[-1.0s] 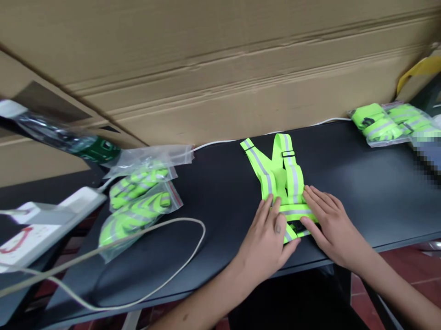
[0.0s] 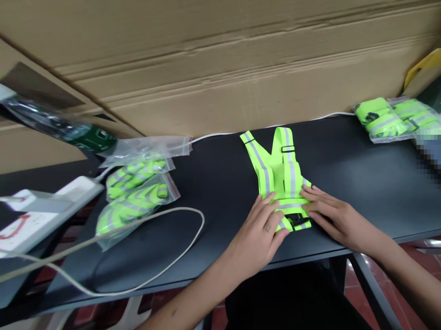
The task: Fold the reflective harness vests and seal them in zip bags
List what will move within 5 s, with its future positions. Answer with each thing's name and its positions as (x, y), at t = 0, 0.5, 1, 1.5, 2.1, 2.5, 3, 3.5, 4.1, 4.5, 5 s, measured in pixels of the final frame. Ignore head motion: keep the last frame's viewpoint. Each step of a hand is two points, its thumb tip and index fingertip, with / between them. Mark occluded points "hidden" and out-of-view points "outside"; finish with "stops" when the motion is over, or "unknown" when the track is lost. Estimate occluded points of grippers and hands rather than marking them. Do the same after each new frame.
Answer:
neon green reflective harness vest: (283, 182) (281, 184) (278, 180) (277, 175) (275, 175) (276, 177) (278, 169) (275, 165) (273, 162) stops
left hand: (287, 229)/(286, 217) (285, 223)/(287, 214) (276, 185)/(274, 175) (290, 209)/(293, 189) (288, 213)/(293, 189) (287, 213)/(292, 192) (281, 164)/(274, 176) (268, 159)/(252, 147) (265, 157)/(266, 150) (265, 164)/(262, 156) (268, 175)/(267, 160)
right hand: (313, 218)/(300, 213) (306, 223)/(298, 210) (299, 186)/(295, 174) (297, 198)/(291, 188) (296, 217)/(288, 185) (297, 216)/(288, 191) (289, 170)/(293, 174) (281, 169)/(284, 164) (277, 187)/(279, 160) (281, 176)/(275, 155) (281, 173)/(280, 162)

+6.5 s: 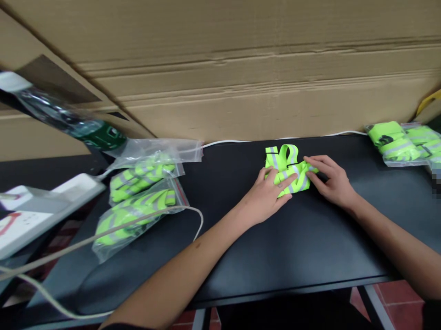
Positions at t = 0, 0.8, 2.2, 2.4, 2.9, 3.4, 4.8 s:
neon green reflective harness vest: (289, 171) (286, 172) (289, 170) (294, 205) (302, 292) (310, 264) (318, 173)
left hand: (290, 194)/(296, 176) (288, 195)/(288, 174) (294, 183)/(290, 157) (306, 235)/(297, 187) (299, 293)/(310, 263) (297, 269)/(308, 233) (239, 156)/(225, 137)
right hand: (308, 173)/(303, 158) (302, 195)/(291, 176) (292, 156)/(285, 145) (298, 201)/(287, 180) (315, 284)/(309, 258) (343, 250)/(327, 244) (327, 141)/(319, 158)

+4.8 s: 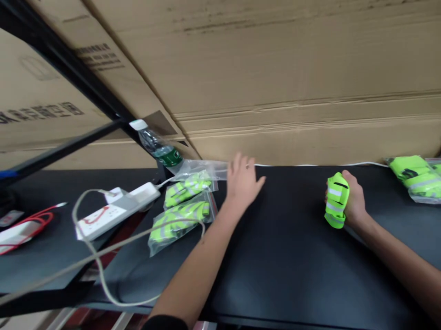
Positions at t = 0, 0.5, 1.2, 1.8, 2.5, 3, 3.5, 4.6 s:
neon green reflective harness vest: (336, 200) (330, 208) (315, 235) (317, 216) (315, 234) (305, 225) (307, 221) (306, 220)
clear zip bag with red seal: (205, 169) (210, 172) (269, 205) (275, 213) (272, 218) (271, 211) (267, 215) (265, 215)
left hand: (265, 178)/(255, 162) (231, 189)/(232, 162) (293, 241)/(299, 188) (291, 235)/(302, 194) (306, 248)/(303, 198) (307, 245)/(306, 202) (311, 237)/(300, 204) (310, 245)/(298, 194)
right hand: (344, 171)/(337, 186) (329, 178)/(330, 196) (296, 219)/(297, 223) (306, 198)/(309, 203) (304, 220)/(303, 211) (297, 215)/(307, 200) (305, 207)/(301, 207) (310, 235)/(295, 206)

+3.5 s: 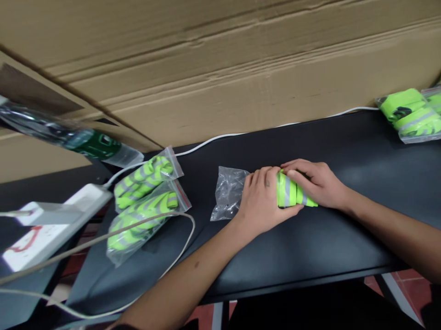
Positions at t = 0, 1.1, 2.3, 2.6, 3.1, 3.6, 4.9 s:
neon green reflective harness vest: (292, 190) (290, 189) (281, 191) (281, 190) (278, 196) (267, 185) (289, 119)
clear zip bag with red seal: (245, 194) (239, 195) (235, 188) (236, 189) (239, 190) (242, 184) hidden
left hand: (298, 204)/(282, 173) (297, 212)/(279, 162) (281, 201)/(279, 163) (281, 199)/(280, 162) (286, 210)/(280, 171) (273, 192)/(271, 161) (290, 35)/(305, 43)
right hand: (287, 176)/(284, 177) (296, 203)/(276, 177) (285, 207)/(267, 194) (286, 192)/(274, 177) (294, 202)/(268, 189) (284, 191)/(268, 179) (380, 26)/(368, 50)

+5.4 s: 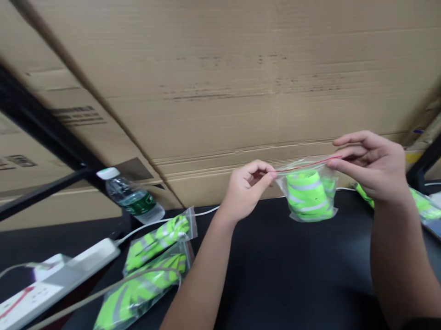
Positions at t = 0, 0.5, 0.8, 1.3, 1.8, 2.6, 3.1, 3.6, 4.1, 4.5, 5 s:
neon green reflective harness vest: (309, 194) (270, 193) (266, 192) (268, 190) (273, 193) (304, 191) (290, 187) (301, 191) (300, 187) (296, 188) (291, 190)
clear zip bag with red seal: (307, 189) (274, 185) (273, 184) (272, 183) (275, 187) (303, 183) (290, 179) (301, 183) (299, 180) (296, 181) (291, 183)
left hand: (278, 174)/(276, 177) (254, 156)/(252, 156) (245, 154)/(244, 152) (243, 153)/(243, 153) (248, 157)/(248, 156) (268, 168)/(269, 170) (263, 163)/(260, 162) (275, 172)/(271, 173) (277, 170)/(273, 171) (276, 171)/(275, 175) (277, 172)/(276, 175)
right hand: (325, 164)/(332, 147) (311, 169)/(312, 169) (314, 172)/(311, 173) (301, 166)/(305, 171) (301, 168)/(302, 172) (316, 153)/(317, 156) (316, 152)/(318, 154) (315, 150)/(316, 153) (316, 148)/(316, 152) (313, 150)/(313, 154) (307, 154)/(308, 158)

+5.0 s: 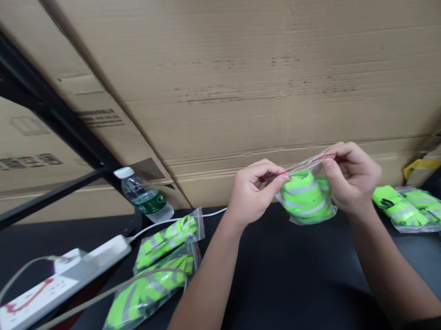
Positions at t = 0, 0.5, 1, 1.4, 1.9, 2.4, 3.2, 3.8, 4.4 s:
neon green reflective harness vest: (306, 195) (308, 193) (287, 202) (293, 203) (288, 205) (286, 206) (288, 210) (301, 222) (306, 223)
clear zip bag with red seal: (306, 189) (308, 186) (288, 196) (294, 198) (288, 200) (288, 200) (289, 203) (301, 217) (306, 218)
left hand: (291, 176)/(290, 179) (287, 173)/(280, 177) (281, 175)/(278, 174) (280, 175)/(278, 175) (287, 175)/(284, 175) (290, 176)/(288, 176) (294, 177)/(294, 178) (304, 192)/(300, 194) (306, 193)/(303, 197)
right hand: (324, 158)/(325, 162) (331, 153)/(331, 156) (314, 182)/(317, 178) (316, 175)/(319, 175) (311, 179)/(314, 178) (310, 181)/(310, 183) (307, 182)/(309, 184) (309, 195)/(313, 198) (308, 195)/(311, 198)

